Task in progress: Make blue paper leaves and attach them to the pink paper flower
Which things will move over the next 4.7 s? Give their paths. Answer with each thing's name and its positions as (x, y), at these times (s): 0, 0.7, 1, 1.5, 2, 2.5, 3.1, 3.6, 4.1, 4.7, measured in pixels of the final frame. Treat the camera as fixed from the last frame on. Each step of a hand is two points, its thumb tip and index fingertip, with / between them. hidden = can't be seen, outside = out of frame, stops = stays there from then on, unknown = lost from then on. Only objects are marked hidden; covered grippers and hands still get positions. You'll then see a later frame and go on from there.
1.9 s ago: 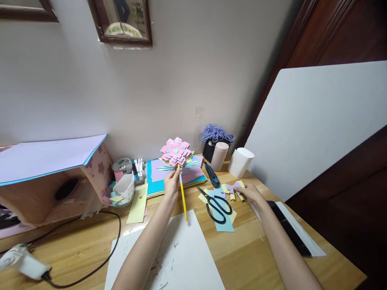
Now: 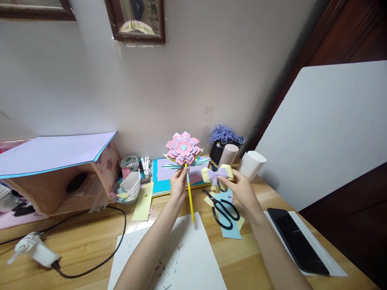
pink paper flower with yellow stem: (184, 155) (185, 176) (177, 190) (138, 221) (44, 241) outside outside outside outside outside
pleated blue paper leaves: (186, 164) (187, 183) (186, 188) (179, 208) (179, 208) (179, 208) (142, 226) (136, 221) (195, 194) (195, 194)
purple and yellow paper bow: (217, 175) (244, 199) stops
left hand: (188, 168)/(186, 167) (189, 195)/(187, 190) (182, 207)/(179, 201) (165, 237)/(157, 234) (61, 285)/(46, 254) outside outside outside outside outside
right hand: (219, 178)/(219, 173) (200, 193)/(197, 190) (196, 196)/(195, 194) (196, 209)/(197, 209) outside outside/(49, 273) outside/(72, 275) (126, 234)/(124, 236) (148, 220)/(145, 218) (31, 270)/(37, 267)

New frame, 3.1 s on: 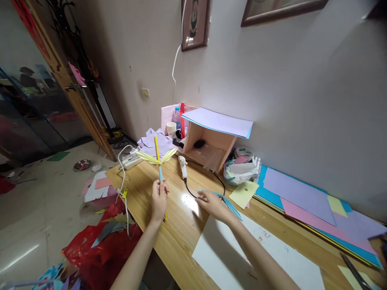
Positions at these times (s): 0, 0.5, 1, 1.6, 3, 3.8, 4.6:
pink paper flower with yellow stem: (157, 153) (168, 151) (173, 148) (164, 152) (175, 155) (175, 154) (179, 140)
pleated blue paper leaves: (225, 201) (220, 193) (301, 234) stops
white hot glue gun: (183, 166) (183, 166) (183, 166) (186, 163) (196, 173) (196, 173) (191, 168)
left hand: (164, 183)/(166, 181) (175, 183)/(175, 181) (179, 181)/(178, 179) (171, 181)/(174, 180) (176, 183)/(179, 185) (176, 183)/(179, 185) (194, 185)/(195, 183)
right hand: (194, 192)/(195, 187) (232, 197)/(229, 197) (262, 206)/(256, 201) (185, 168)/(184, 169) (195, 181)/(196, 187) (195, 182)/(192, 180) (188, 180)/(189, 176)

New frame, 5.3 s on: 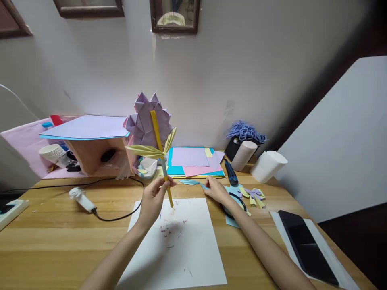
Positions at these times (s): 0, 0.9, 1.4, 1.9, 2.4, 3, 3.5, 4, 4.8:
pink paper flower with yellow stem: (155, 135) (150, 124) (173, 132) (185, 136) (186, 137) (187, 137) (191, 137) (193, 139) (193, 139)
pleated blue paper leaves: (200, 184) (190, 197) (196, 151) (196, 150) (196, 151) stops
left hand: (169, 182)/(172, 182) (167, 161)/(168, 159) (178, 171)/(179, 169) (186, 178)/(187, 174) (187, 179)/(188, 176) (187, 179)/(188, 176) (187, 181)/(188, 177) stops
right hand: (207, 189)/(206, 185) (195, 192)/(192, 194) (197, 149)/(198, 148) (193, 149)/(193, 147) (192, 150)/(194, 148) (192, 151)/(194, 146) (191, 155)/(190, 153) (192, 155)/(190, 152) (191, 153)/(189, 149)

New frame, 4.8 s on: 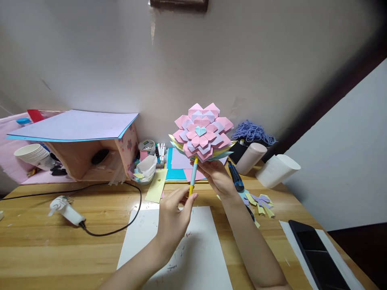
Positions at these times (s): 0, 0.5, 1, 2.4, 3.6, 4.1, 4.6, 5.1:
pink paper flower with yellow stem: (200, 143) (198, 144) (197, 143) (184, 139) (166, 152) (161, 155) stops
pleated blue paper leaves: (202, 159) (200, 157) (200, 158) (180, 155) (158, 170) (163, 170) stops
left hand: (194, 196)/(196, 192) (198, 197)/(199, 193) (199, 197)/(200, 197) (191, 191)/(191, 194) (162, 169)/(168, 170) (167, 175)/(168, 171) stops
right hand: (199, 162)/(195, 155) (198, 163)/(196, 158) (198, 162)/(195, 158) (185, 174)/(179, 171) (171, 184)/(169, 187) (169, 188)/(169, 192) (169, 188)/(168, 190) (169, 188)/(164, 189)

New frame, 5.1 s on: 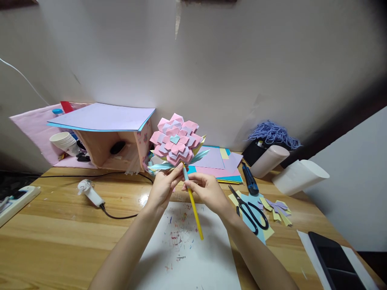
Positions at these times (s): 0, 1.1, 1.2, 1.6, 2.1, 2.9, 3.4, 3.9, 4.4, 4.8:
pink paper flower with yellow stem: (177, 150) (179, 148) (180, 149) (186, 153) (182, 151) (189, 154) (191, 154) (193, 155) (195, 156) (186, 151)
pleated blue paper leaves: (178, 165) (179, 165) (181, 164) (185, 167) (184, 165) (187, 167) (189, 167) (190, 168) (192, 169) (188, 167)
left hand: (184, 166)/(184, 163) (186, 167)/(185, 163) (187, 168)/(186, 164) (193, 172)/(190, 165) (190, 170)/(187, 164) (194, 172)/(191, 165) (194, 173)/(192, 166) (197, 174)/(193, 166) (199, 176)/(195, 168) (194, 173)/(191, 166)
right hand: (185, 181)/(180, 181) (185, 182)/(182, 182) (186, 181)/(184, 182) (204, 161)/(200, 159) (203, 165)/(202, 163) (209, 161)/(208, 161) (208, 164)/(207, 160) (207, 166)/(208, 161) (215, 161)/(216, 158) (199, 170)/(196, 165)

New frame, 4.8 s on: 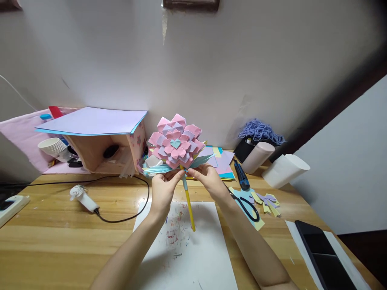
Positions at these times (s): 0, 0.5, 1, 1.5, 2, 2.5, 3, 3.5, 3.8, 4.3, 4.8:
pink paper flower with yellow stem: (177, 151) (178, 153) (178, 152) (185, 148) (183, 149) (182, 150) (179, 150) (180, 150) (176, 151) stops
left hand: (185, 172)/(182, 166) (186, 172)/(183, 164) (184, 171)/(183, 166) (170, 162)/(177, 168) (169, 163)/(166, 158) (176, 166)/(175, 163) (182, 170)/(179, 166) (181, 170)/(180, 167) (180, 168)/(179, 166) (179, 169)/(177, 167) (184, 168)/(187, 169)
right hand: (189, 169)/(187, 164) (187, 168)/(186, 166) (185, 174)/(182, 168) (184, 174)/(185, 167) (184, 175)/(184, 169) (184, 175)/(183, 169) (184, 178)/(185, 171) (185, 177)/(184, 170) (185, 177)/(184, 170) (185, 178)/(185, 170) (185, 174)/(192, 168)

